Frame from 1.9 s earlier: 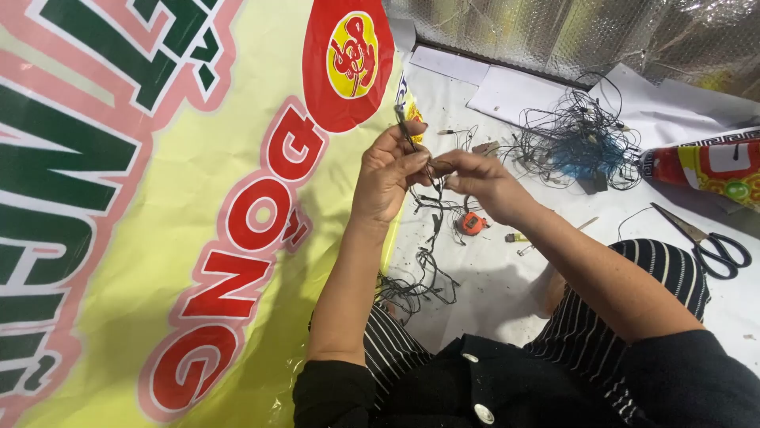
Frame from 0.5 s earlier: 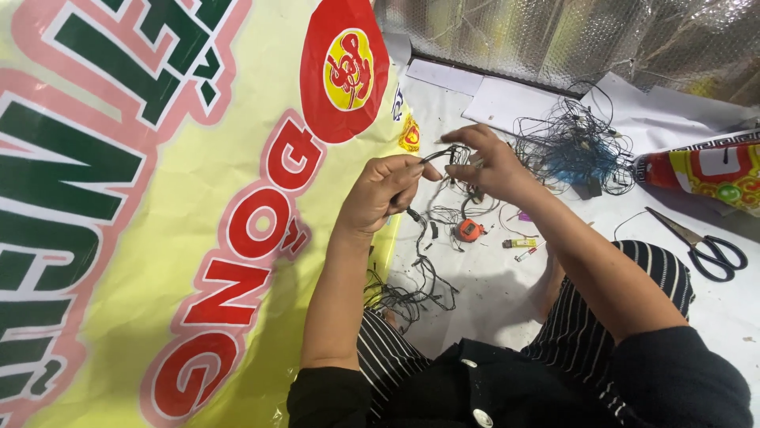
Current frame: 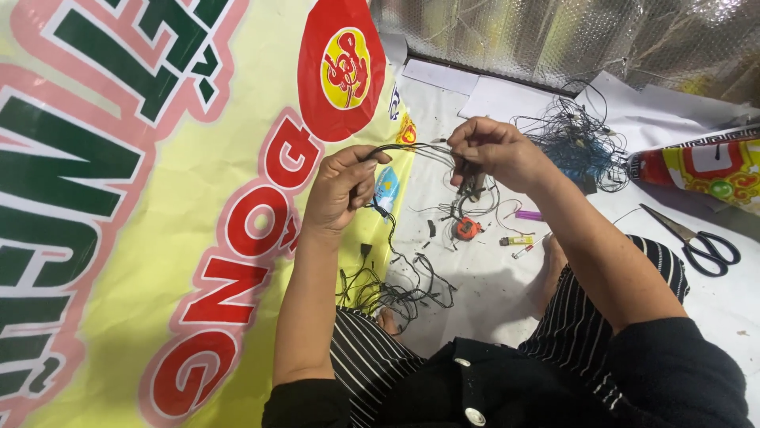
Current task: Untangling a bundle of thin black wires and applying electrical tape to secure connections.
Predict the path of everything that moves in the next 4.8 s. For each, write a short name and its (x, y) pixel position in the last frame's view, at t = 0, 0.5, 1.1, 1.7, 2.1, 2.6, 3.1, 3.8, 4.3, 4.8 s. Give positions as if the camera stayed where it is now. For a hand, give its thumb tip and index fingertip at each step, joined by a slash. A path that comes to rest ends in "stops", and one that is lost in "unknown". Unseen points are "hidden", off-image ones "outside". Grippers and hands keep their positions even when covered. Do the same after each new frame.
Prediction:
black wire string lights: (404, 147) (409, 161) (408, 176) (413, 195) (390, 176) (434, 181) (432, 181) (410, 173) (427, 166) (439, 156)
left hand: (372, 164)/(382, 155) (381, 190)/(383, 173) (374, 195)/(385, 196) (391, 209)/(395, 211) (360, 193)/(363, 194) (415, 187)/(425, 177) (418, 187)/(425, 190) (393, 180)/(398, 184) (406, 172)/(415, 180) (418, 167)/(425, 170)
right hand: (469, 151)/(454, 141) (485, 142)/(483, 123) (520, 113)/(523, 91) (522, 113)/(524, 91) (524, 135)/(511, 113) (454, 176)/(450, 171) (459, 177)/(453, 171) (473, 155)/(470, 163) (491, 142)/(484, 140) (489, 151)/(483, 127)

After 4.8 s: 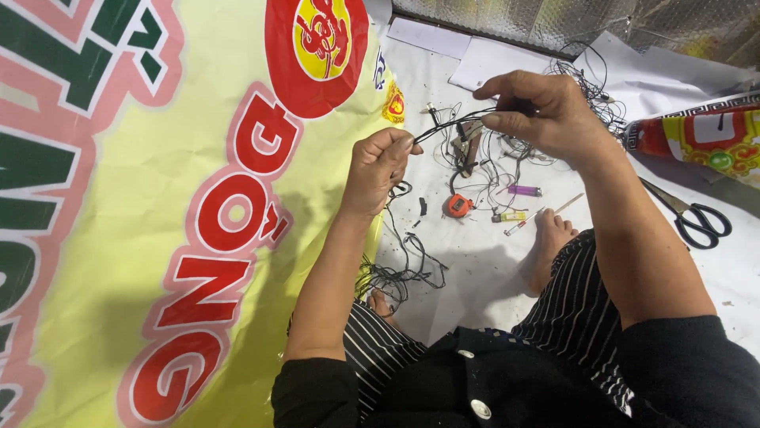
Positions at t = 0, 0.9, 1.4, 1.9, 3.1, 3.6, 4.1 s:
black wire string lights: (430, 132) (440, 134) (447, 131) (445, 145) (285, 145) (293, 135) (330, 146)
left hand: (407, 144)/(415, 147) (422, 133)/(436, 137) (415, 133)/(441, 140) (421, 145)/(436, 160) (237, 172)/(245, 172) (253, 176)/(261, 180) (302, 179)/(308, 185)
right hand: (484, 125)/(478, 98) (462, 130)/(457, 129) (473, 124)/(471, 124) (460, 140)/(460, 135) (455, 175)/(455, 167) (517, 58)/(517, 46) (515, 58)/(515, 54)

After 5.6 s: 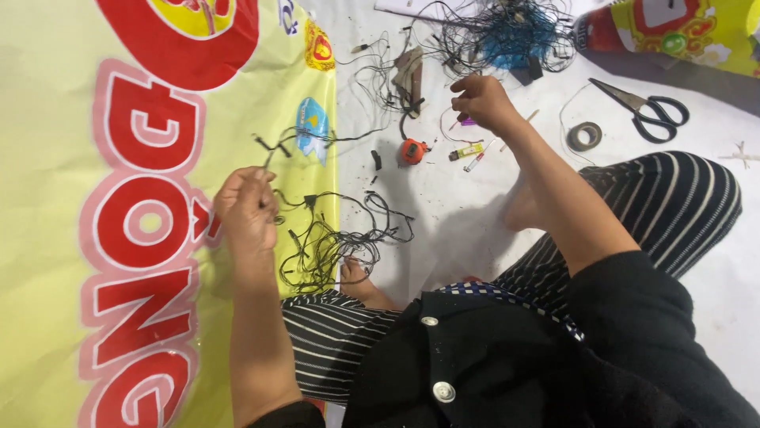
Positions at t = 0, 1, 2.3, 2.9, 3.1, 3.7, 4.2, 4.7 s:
black wire string lights: (273, 151) (324, 162) (282, 149) (271, 151) (275, 147) (287, 152) (276, 150) (272, 185)
roll of black electrical tape: (583, 137) (583, 137) (583, 137) (582, 152) (596, 139) (388, 10) (258, 163) (247, 211)
left hand: (262, 174)/(265, 173) (316, 180)/(324, 179) (276, 165)/(282, 166) (271, 171)/(277, 165) (278, 175)/(283, 162) (282, 165)/(271, 155) (273, 172)/(276, 157) (300, 194)/(286, 167)
right hand: (454, 105)/(450, 90) (344, 149)/(341, 146) (549, 184)/(564, 170) (562, 179)/(569, 175) (575, 160)/(589, 157) (452, 32)/(465, 32) (347, 152)/(366, 142) (347, 196)/(350, 181)

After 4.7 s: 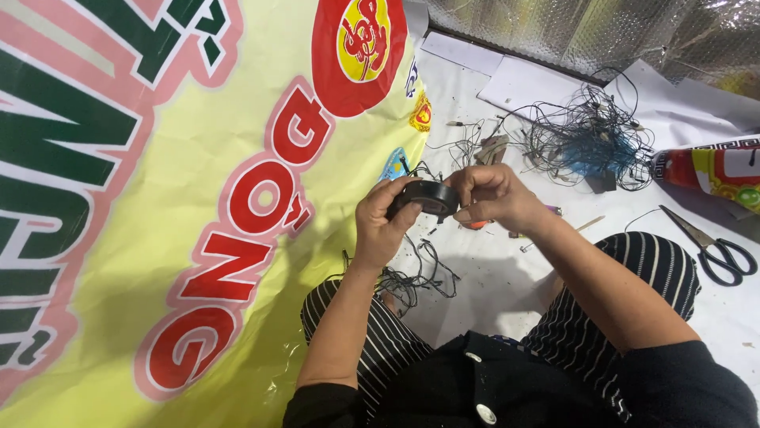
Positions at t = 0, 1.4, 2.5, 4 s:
black wire string lights: (401, 190) (424, 209) (416, 203) (399, 144)
roll of black electrical tape: (427, 199) (434, 226) (427, 208) (411, 170)
left hand: (422, 204)/(417, 180) (435, 214)/(431, 223) (427, 195)/(430, 205) (406, 159)/(403, 144)
right hand: (459, 217)/(465, 206) (461, 213)/(457, 211) (458, 208)/(456, 207) (461, 167)/(452, 187)

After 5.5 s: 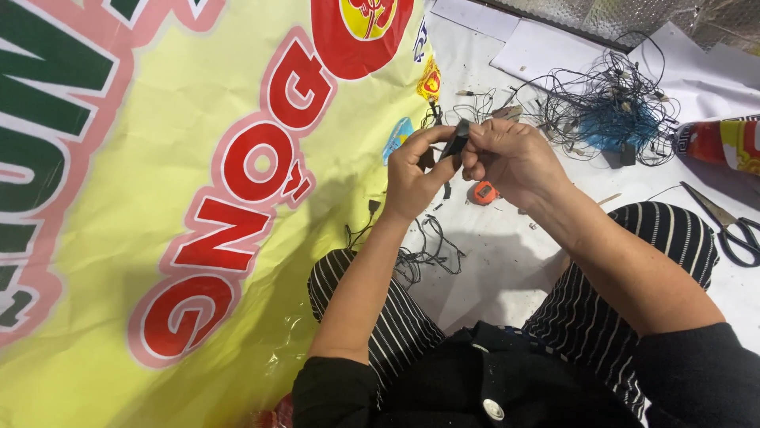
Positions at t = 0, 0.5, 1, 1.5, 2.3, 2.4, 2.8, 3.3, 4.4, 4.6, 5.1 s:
black wire string lights: (435, 133) (442, 137) (447, 143) (442, 152) (437, 153) (436, 152) (422, 142) (430, 140) (424, 158) (432, 155) (435, 162)
roll of black electrical tape: (452, 143) (447, 142) (422, 146) (432, 153) (435, 155) (435, 154) (438, 153) (448, 146) (534, 211) (532, 240) (533, 255)
small strip of black tape: hidden hidden hidden hidden hidden hidden hidden (517, 111) hidden hidden (483, 152)
left hand: (464, 158)/(456, 133) (450, 149)/(453, 142) (437, 159)/(428, 151) (450, 166)/(439, 154) (450, 168)/(442, 159) (450, 168)/(442, 160) (452, 163)/(447, 157) (459, 158)/(452, 154) (420, 170)/(419, 141) (418, 168)/(418, 139) (410, 172)/(414, 138)
right hand: (478, 124)/(479, 142) (471, 126)/(469, 147) (459, 147)/(466, 127) (448, 159)/(451, 146) (456, 147)/(460, 150) (455, 148)/(460, 151) (466, 145)/(465, 150) (494, 116)/(495, 112) (527, 209)/(531, 208) (520, 229)/(521, 227) (495, 161)/(486, 158)

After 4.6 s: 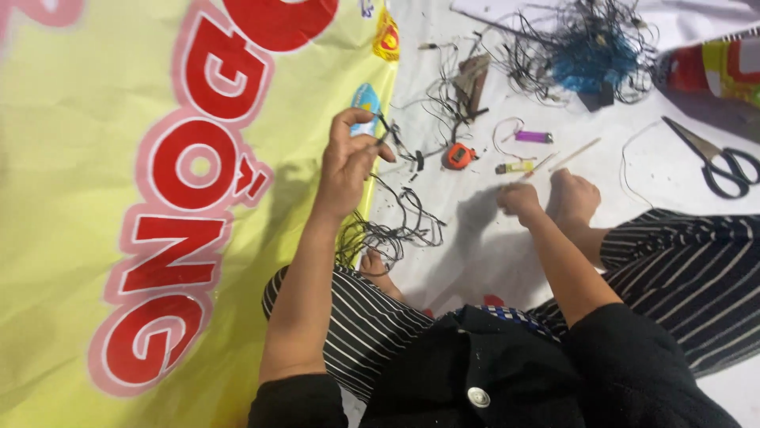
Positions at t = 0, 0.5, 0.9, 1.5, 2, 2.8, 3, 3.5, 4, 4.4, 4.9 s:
black wire string lights: (385, 134) (389, 142) (395, 150) (392, 141) (398, 129) (399, 127) (394, 127) (398, 121) (405, 130) (401, 131) (395, 131)
roll of black electrical tape: (511, 204) (507, 226) stops
small strip of black tape: hidden (442, 125) (449, 154) (437, 141) (449, 121) (447, 125) (443, 127) (415, 126) (411, 126) (405, 130) (399, 129)
left hand: (372, 151)/(368, 118) (363, 157)/(362, 118) (365, 156)/(374, 119) (335, 142)/(384, 140) (371, 153)/(389, 147) (372, 147)/(387, 149) (370, 144)/(383, 143) (383, 133)/(393, 126) (396, 137)/(407, 127) (393, 132)/(404, 129) (383, 126)/(396, 126)
right hand: (497, 196)/(499, 193) (456, 133)/(446, 131) (439, 157)/(427, 157) (444, 128)/(437, 131) (454, 102)/(445, 104) (449, 105)/(439, 109) (440, 109)/(432, 112) (426, 127)/(418, 124) (423, 133)/(412, 120) (414, 138)/(406, 119) (409, 137)/(400, 119)

